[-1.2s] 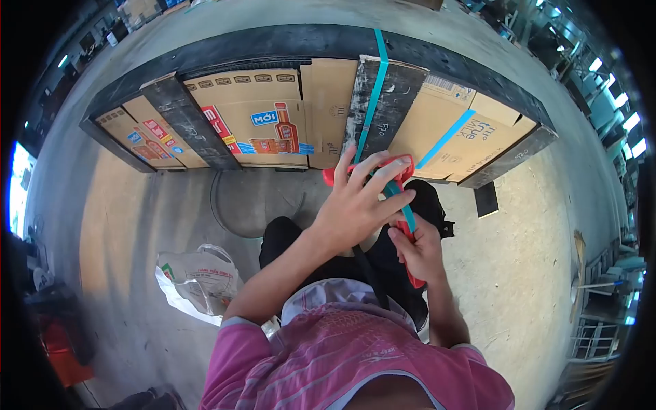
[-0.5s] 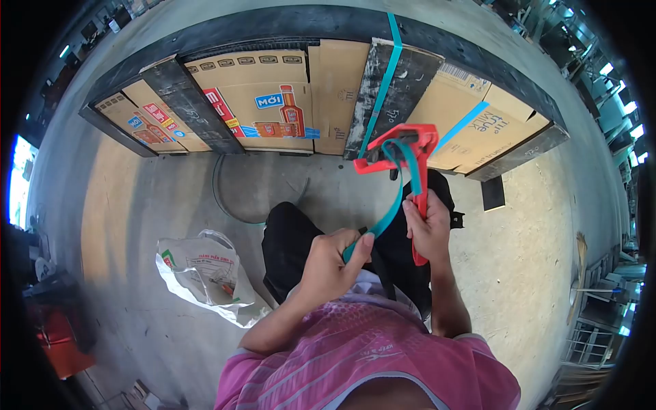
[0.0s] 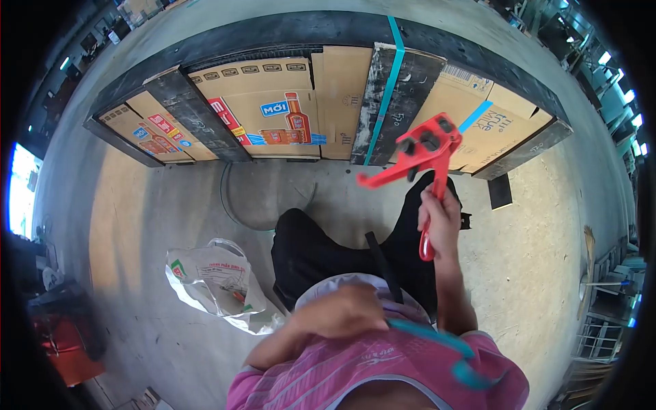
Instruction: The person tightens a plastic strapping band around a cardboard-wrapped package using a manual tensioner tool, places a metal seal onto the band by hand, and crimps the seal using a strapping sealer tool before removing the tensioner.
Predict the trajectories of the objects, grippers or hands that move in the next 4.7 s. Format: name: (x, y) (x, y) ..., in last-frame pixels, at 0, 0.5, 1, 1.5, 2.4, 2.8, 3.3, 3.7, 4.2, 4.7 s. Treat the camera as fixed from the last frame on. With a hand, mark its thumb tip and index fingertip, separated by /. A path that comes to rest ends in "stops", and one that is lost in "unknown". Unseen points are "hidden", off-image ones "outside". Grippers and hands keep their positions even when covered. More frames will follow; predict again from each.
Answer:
red strap tensioner tool: (430, 159) (424, 192) (346, 219) (354, 215) (480, 259) hidden hidden hidden hidden hidden
short teal strap offcut: (446, 342) (273, 239) (272, 214) stops
left hand: (380, 325)/(375, 325) (253, 257)/(244, 253) (384, 256)/(385, 239) (364, 241)/(384, 227) (262, 77)/(239, 55) (275, 70)/(244, 53) (274, 72)/(241, 52) (268, 67)/(232, 51) (274, 77)/(243, 50) (275, 75)/(245, 50)
right hand: (426, 192)/(424, 191) (426, 231)/(427, 226) (375, 262)/(377, 253) (366, 274)/(376, 249) (489, 261)/(479, 260) (457, 312)/(452, 314) (458, 287)/(453, 289) (457, 273)/(452, 276) (453, 267)/(448, 271) (444, 263)/(439, 264)

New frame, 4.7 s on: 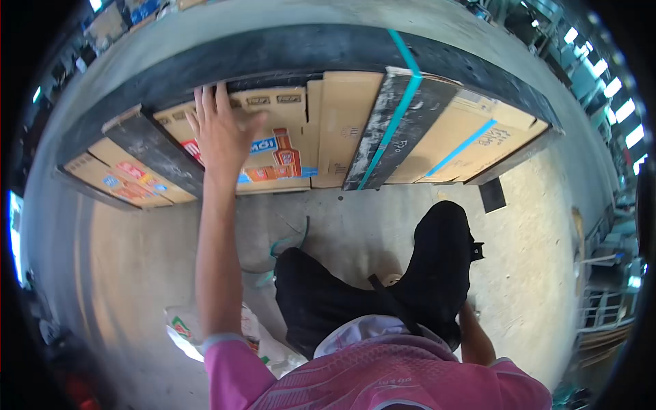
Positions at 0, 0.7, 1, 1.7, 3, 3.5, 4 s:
short teal strap offcut: (276, 247) (276, 247) (276, 247) (276, 247) (218, 170) (219, 162) (491, 293)
white printed plastic bag: (190, 333) (190, 333) (190, 333) (208, 346) (166, 346) hidden hidden
long teal strapping band: (203, 241) (203, 241) (203, 241) (203, 241) (203, 241) (194, 205) (187, 169)
left hand: (264, 111)/(223, 81) (458, 91)/(414, 47) (452, 91)/(416, 39) (240, 336)/(226, 323) (180, 345)/(191, 345) (212, 216)/(211, 206) (213, 206)/(221, 205)
right hand: (450, 279)/(445, 280) (502, 76)/(494, 68) (458, 60)/(452, 49) (290, 212)/(279, 203) (215, 221)/(218, 219) (201, 231)/(204, 226) (485, 276)/(472, 276)

